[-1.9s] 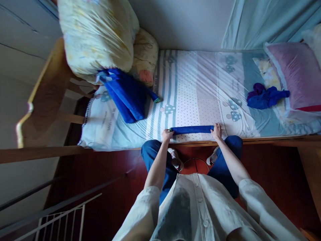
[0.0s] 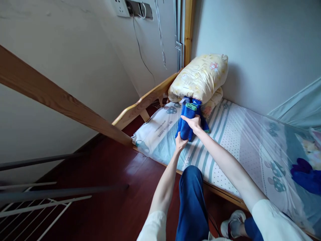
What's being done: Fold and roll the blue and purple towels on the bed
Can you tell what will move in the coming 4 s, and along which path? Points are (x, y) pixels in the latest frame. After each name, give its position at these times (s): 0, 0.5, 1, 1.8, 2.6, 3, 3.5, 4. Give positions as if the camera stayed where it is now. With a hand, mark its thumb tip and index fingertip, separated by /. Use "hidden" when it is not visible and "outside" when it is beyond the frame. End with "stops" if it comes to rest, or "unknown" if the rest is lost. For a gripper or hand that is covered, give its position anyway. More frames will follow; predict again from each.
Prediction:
long plain blue towel: (307, 180) (307, 180) (307, 180) (307, 180) (307, 180) (307, 180) (317, 190) (268, 206)
left hand: (188, 138)/(183, 134) (185, 139)/(182, 136) (185, 139)/(178, 131) (221, 188)/(226, 177) (217, 186)/(223, 183) (216, 186)/(226, 184) (215, 185)/(220, 182) (242, 207)/(240, 200)

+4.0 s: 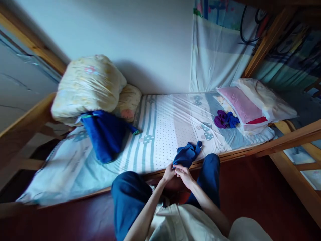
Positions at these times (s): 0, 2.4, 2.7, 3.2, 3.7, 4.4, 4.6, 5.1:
long plain blue towel: (186, 155) (141, 170) (155, 168) (161, 180) (169, 178) (170, 130) (171, 136) (172, 141)
left hand: (178, 168)/(179, 165) (66, 162)/(65, 153) (86, 164)/(90, 160) (87, 179)/(92, 178) (97, 171)/(104, 168) (119, 145)/(126, 141) (129, 155)/(135, 153) (131, 170)/(135, 170)
right hand: (175, 170)/(173, 167) (220, 139)/(217, 137) (227, 138)/(223, 137) (239, 146)/(236, 146) (235, 139)/(234, 141) (216, 129)/(213, 128) (211, 138)/(209, 139) (212, 149)/(210, 150)

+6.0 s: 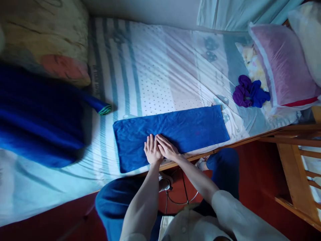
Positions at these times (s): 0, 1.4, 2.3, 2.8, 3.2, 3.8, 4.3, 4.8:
left hand: (159, 145)/(156, 135) (159, 144)/(156, 135) (175, 140)/(174, 129) (143, 144)/(148, 136) (122, 149)/(122, 138) (139, 127)/(132, 118) (159, 138)/(156, 129) (158, 139)/(156, 130)
right hand: (158, 146)/(153, 137) (217, 123)/(218, 116) (179, 137)/(178, 127) (177, 137)/(178, 127) (177, 137)/(178, 127) (177, 137)/(177, 127) (177, 137)/(177, 127) (160, 140)/(155, 131)

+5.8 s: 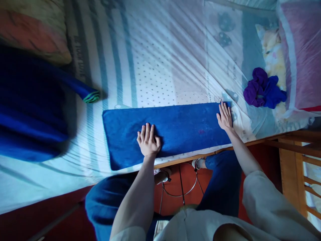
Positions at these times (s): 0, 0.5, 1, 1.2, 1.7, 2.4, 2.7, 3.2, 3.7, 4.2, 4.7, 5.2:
long plain blue towel: (172, 132) (172, 132) (172, 132) (172, 132) (172, 132) (183, 134) (189, 142) (200, 194) hidden hidden hidden (188, 229)
left hand: (157, 136)/(153, 125) (157, 136)/(153, 124) (157, 135)/(152, 124) (158, 136)/(153, 125) (182, 120)/(181, 110) (180, 107)/(180, 105) (180, 107)/(179, 103) (178, 117)/(179, 114) unknown
right hand: (217, 112)/(218, 102) (213, 132)/(213, 125) (186, 149)/(185, 151) (186, 149)/(186, 149) (184, 149)/(183, 152) (183, 150)/(183, 151) (185, 154)/(186, 157) (214, 176)/(213, 171) outside/(315, 189) unknown

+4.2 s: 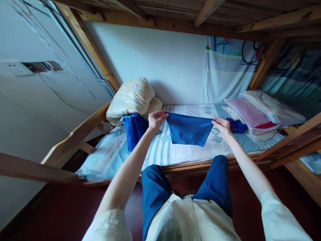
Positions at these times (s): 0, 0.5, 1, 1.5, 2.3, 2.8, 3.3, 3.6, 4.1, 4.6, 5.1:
long plain blue towel: (190, 129) (188, 142) (186, 134) (185, 135) (187, 145) (186, 145) (186, 146) (186, 147) (186, 146) stops
left hand: (170, 114)/(167, 111) (166, 130)/(163, 128) (170, 119)/(167, 120) (171, 143)/(171, 143) (176, 152)/(174, 155) (175, 140)/(174, 142) (175, 134)/(174, 135) (174, 134)/(174, 134) (174, 133)/(174, 133) (174, 134)/(174, 133) (178, 131)/(178, 130)
right hand: (210, 121)/(213, 119) (209, 130)/(212, 127) (200, 118)/(203, 117) (199, 137)/(201, 138) (200, 151)/(199, 152) (196, 141)/(196, 141) (195, 134)/(195, 133) (195, 133)/(195, 132) (195, 131)/(196, 131) (193, 132)/(194, 130) (190, 131)/(191, 129)

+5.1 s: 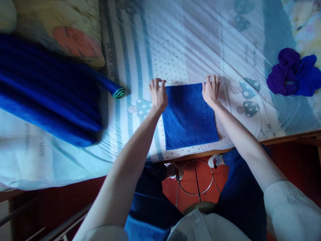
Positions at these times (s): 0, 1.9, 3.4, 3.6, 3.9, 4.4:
long plain blue towel: (190, 116) (190, 116) (193, 125) (192, 123) (191, 120) (192, 120)
left hand: (171, 89)/(170, 84) (168, 143)/(167, 139) (172, 152)/(172, 149) (169, 150)/(169, 147) (167, 145)/(168, 142) (166, 144)/(167, 143)
right hand: (198, 86)/(200, 79) (218, 137)/(216, 135) (217, 146)/(217, 142) (218, 142)/(217, 139) (216, 136)/(216, 134) (215, 134)/(215, 132)

